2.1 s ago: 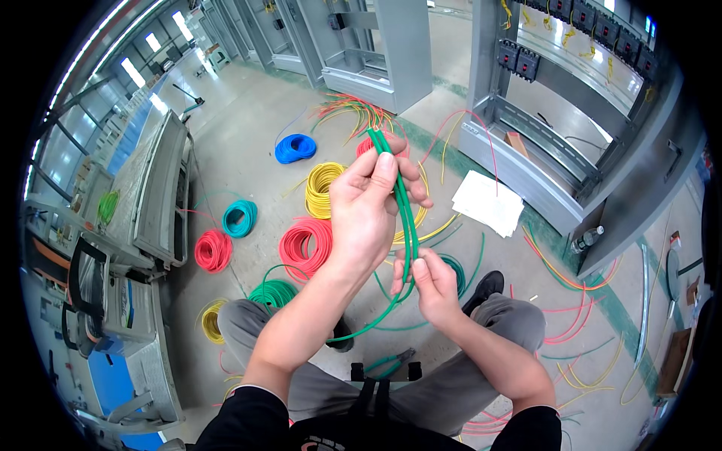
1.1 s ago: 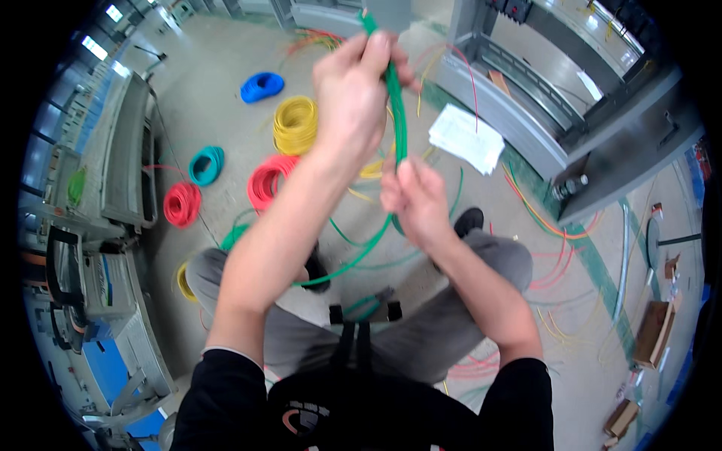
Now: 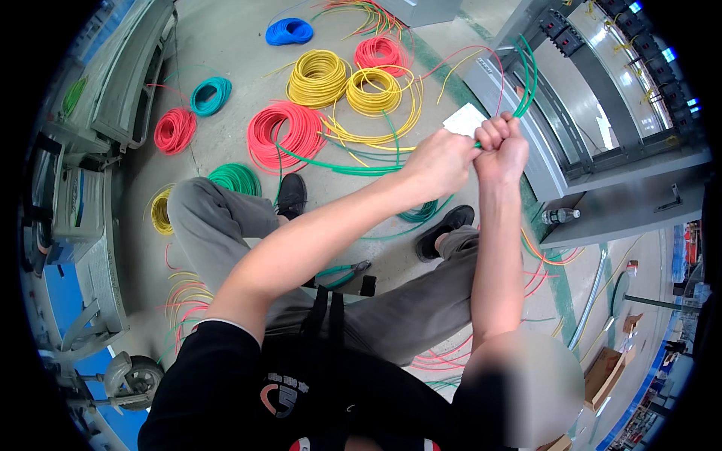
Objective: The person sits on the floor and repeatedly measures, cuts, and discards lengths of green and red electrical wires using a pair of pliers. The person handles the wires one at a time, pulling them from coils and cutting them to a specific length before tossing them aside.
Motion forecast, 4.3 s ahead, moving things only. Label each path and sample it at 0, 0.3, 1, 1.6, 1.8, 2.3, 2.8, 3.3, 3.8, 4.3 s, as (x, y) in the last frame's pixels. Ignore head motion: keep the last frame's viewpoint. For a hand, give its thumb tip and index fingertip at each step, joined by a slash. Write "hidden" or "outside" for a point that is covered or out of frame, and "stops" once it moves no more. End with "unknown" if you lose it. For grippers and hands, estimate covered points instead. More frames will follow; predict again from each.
green-handled pliers: (344, 272) (344, 272) (344, 272) (344, 272) (345, 269) (379, 237) (359, 215) (357, 215) (374, 219) (337, 275)
length of green wire: (479, 143) (481, 174) (404, 198) (435, 172) (436, 181) (443, 194) (437, 197) (431, 195) (463, 163) (484, 192)
length of green wire: (474, 145) (464, 177) (422, 204) (450, 193) (450, 211) (462, 214) (456, 207) (450, 204) (481, 170) (487, 196)
left hand: (474, 153)/(462, 155) (394, 196)/(389, 193) (394, 201)/(389, 199) (350, 279)/(348, 273) (347, 269)/(348, 261) (389, 250)/(390, 237) (376, 228)/(385, 192) (377, 226)/(386, 203) (394, 217)/(386, 230) (382, 241)/(377, 228)
right hand: (516, 115)/(505, 116) (523, 137)/(527, 139) (408, 207)/(408, 205) (440, 178)/(434, 166) (438, 182)/(433, 171) (440, 193)/(433, 189) (434, 202)/(429, 194) (430, 202)/(425, 193) (462, 169)/(457, 163) (550, 142)/(535, 136)

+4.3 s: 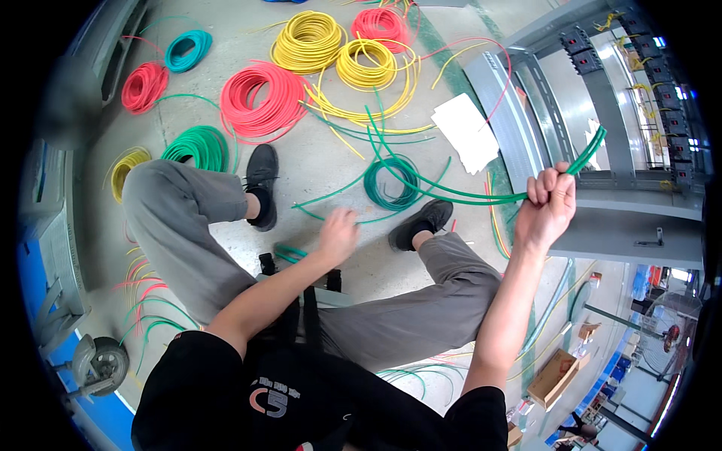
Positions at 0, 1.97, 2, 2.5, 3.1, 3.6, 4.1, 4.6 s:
length of green wire: (485, 203) (496, 253) (501, 251) (501, 311) (493, 320) stops
length of green wire: (474, 195) (364, 167) stops
length of green wire: (384, 218) (385, 216) (384, 217) (404, 194) (412, 190) (497, 143) (421, 171) (432, 188)
bunch of red wire lengths: hidden hidden hidden (455, 351) (455, 351) (455, 351) (398, 349) (398, 348)
left hand: (359, 229)/(356, 214) (329, 224)/(329, 220) (326, 224)/(327, 220) (365, 217)/(353, 220) (354, 217)/(345, 228) (375, 177)/(370, 188) (336, 189)/(329, 203) (359, 194)/(345, 206)
right hand: (572, 176)/(558, 165) (599, 244)/(594, 224) (600, 245)/(596, 225) (497, 297)/(504, 288) (472, 284)/(485, 279) (517, 232)/(529, 224) (406, 344)/(406, 361) (401, 345)/(399, 348)

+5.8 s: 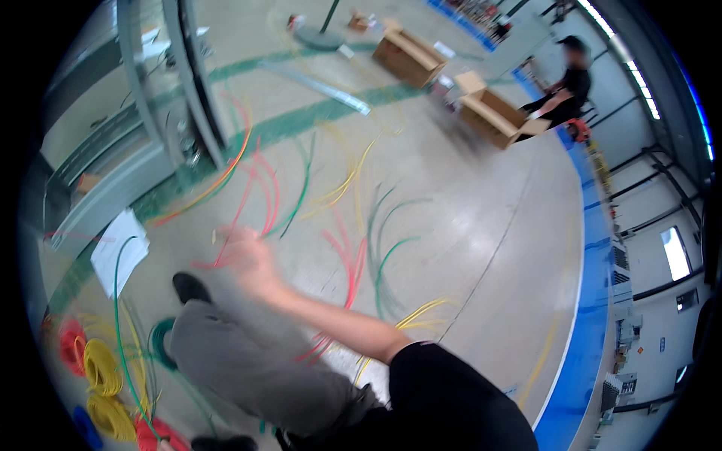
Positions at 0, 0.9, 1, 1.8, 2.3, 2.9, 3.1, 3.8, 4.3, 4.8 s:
length of green wire: (117, 333) (114, 427) (140, 400) (127, 391) (111, 395) (125, 409) (107, 387) (143, 422) (137, 396) (133, 398)
length of green wire: hidden hidden hidden hidden hidden (146, 424) (137, 402) (155, 437) (160, 415) (155, 417)
right hand: (233, 259)/(225, 241) (118, 426)/(122, 423) (89, 382)/(93, 380) (56, 337)/(54, 350) (59, 345)/(59, 357) (64, 362)/(70, 378) (56, 350)/(64, 366) (105, 436)/(120, 449) (89, 411)/(101, 422) (87, 409)/(96, 422)

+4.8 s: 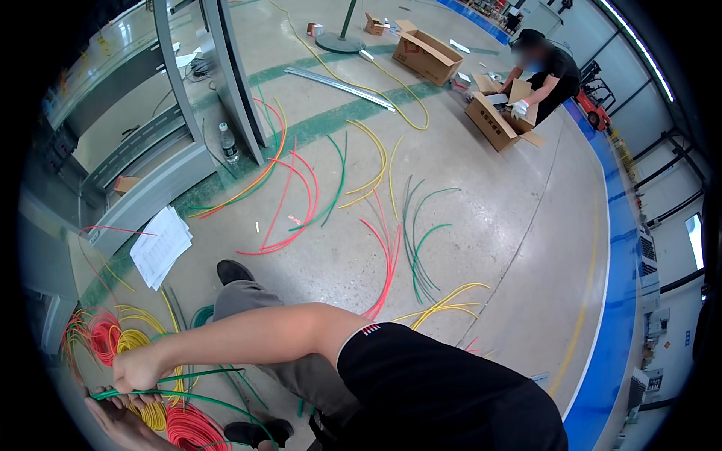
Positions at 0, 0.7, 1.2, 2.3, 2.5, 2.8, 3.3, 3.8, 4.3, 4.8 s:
length of green wire: (175, 379) (129, 360) (125, 362) (173, 354) (176, 347) (179, 344) (170, 340) (182, 333) (146, 348) (135, 342)
length of green wire: (197, 397) (125, 360) (121, 363) (190, 364) (193, 361) (196, 355) (188, 348) (207, 349) (184, 369) hidden
left hand: (91, 397)/(87, 378) (104, 361)/(104, 354) (101, 367)/(104, 360) (85, 344)/(83, 340) (88, 335)/(85, 330) (85, 330)/(81, 326) (82, 323)/(88, 304) (93, 330)/(89, 311) (99, 342)/(103, 321) (96, 348)/(95, 333)
right hand: (124, 390)/(133, 404) (127, 362)/(139, 371) (127, 364)/(134, 377) (115, 345)/(128, 361) (118, 338)/(128, 352) (115, 331)/(126, 347) (116, 324)/(125, 337) (119, 328)/(133, 334) (131, 333)/(151, 349) (130, 346)/(141, 349)

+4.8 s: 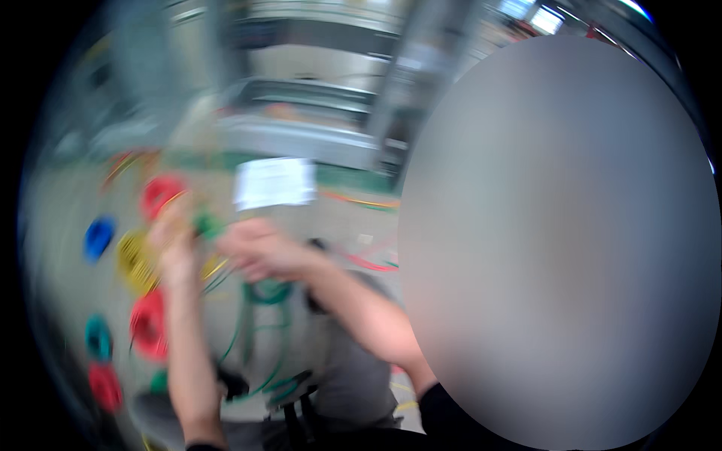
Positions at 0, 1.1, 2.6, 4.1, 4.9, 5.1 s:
green-handled pliers: (289, 387) (289, 387) (289, 387) (289, 387) (274, 345) (238, 340)
length of green wire: (231, 242) (248, 277) (225, 251) (225, 276) (230, 281) (228, 288)
length of green wire: hidden (211, 313) (181, 302) (200, 291) (214, 289) (208, 299)
left hand: (185, 210)/(192, 199) (249, 306)/(250, 312) (195, 325)/(191, 332) (232, 319)/(226, 313) (282, 348)/(277, 340) (253, 340)/(245, 318)
right hand: (226, 241)/(234, 253) (232, 187)/(221, 199) (256, 165)/(252, 167) (236, 279)/(230, 276) (240, 282)/(229, 279) (237, 289)/(226, 285)

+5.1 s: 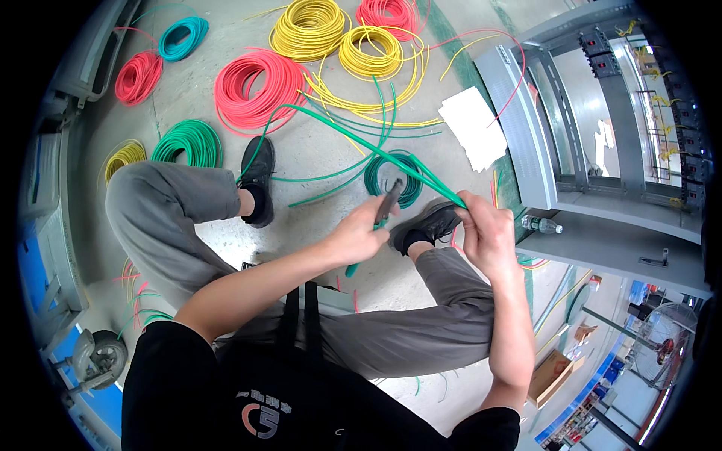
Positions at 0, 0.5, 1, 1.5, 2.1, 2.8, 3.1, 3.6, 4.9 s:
green-handled pliers: (376, 223) (371, 222) (370, 220) (302, 260) stops
length of green wire: (457, 201) (457, 209) (463, 194) (506, 244) (489, 264) (508, 266) (500, 302) (430, 279) (452, 228)
length of green wire: (447, 193) (444, 209) (456, 205) (496, 226) (459, 232) (338, 198) (351, 178) (334, 160) hidden
left hand: (381, 235)/(395, 210) (382, 241)/(406, 200) (390, 228)/(385, 235) (337, 250)/(336, 237) (420, 239)/(422, 221) (344, 196)/(344, 194) (350, 186)/(350, 184) (239, 65)/(233, 64) (441, 223)/(444, 199)
right hand: (460, 212)/(462, 199) (460, 220)/(462, 207) (468, 204)/(469, 192) (614, 221)/(603, 203) (614, 237)/(608, 219) (613, 250)/(603, 234) (610, 282)/(604, 264) (586, 260)/(578, 253) (572, 145)/(550, 121)

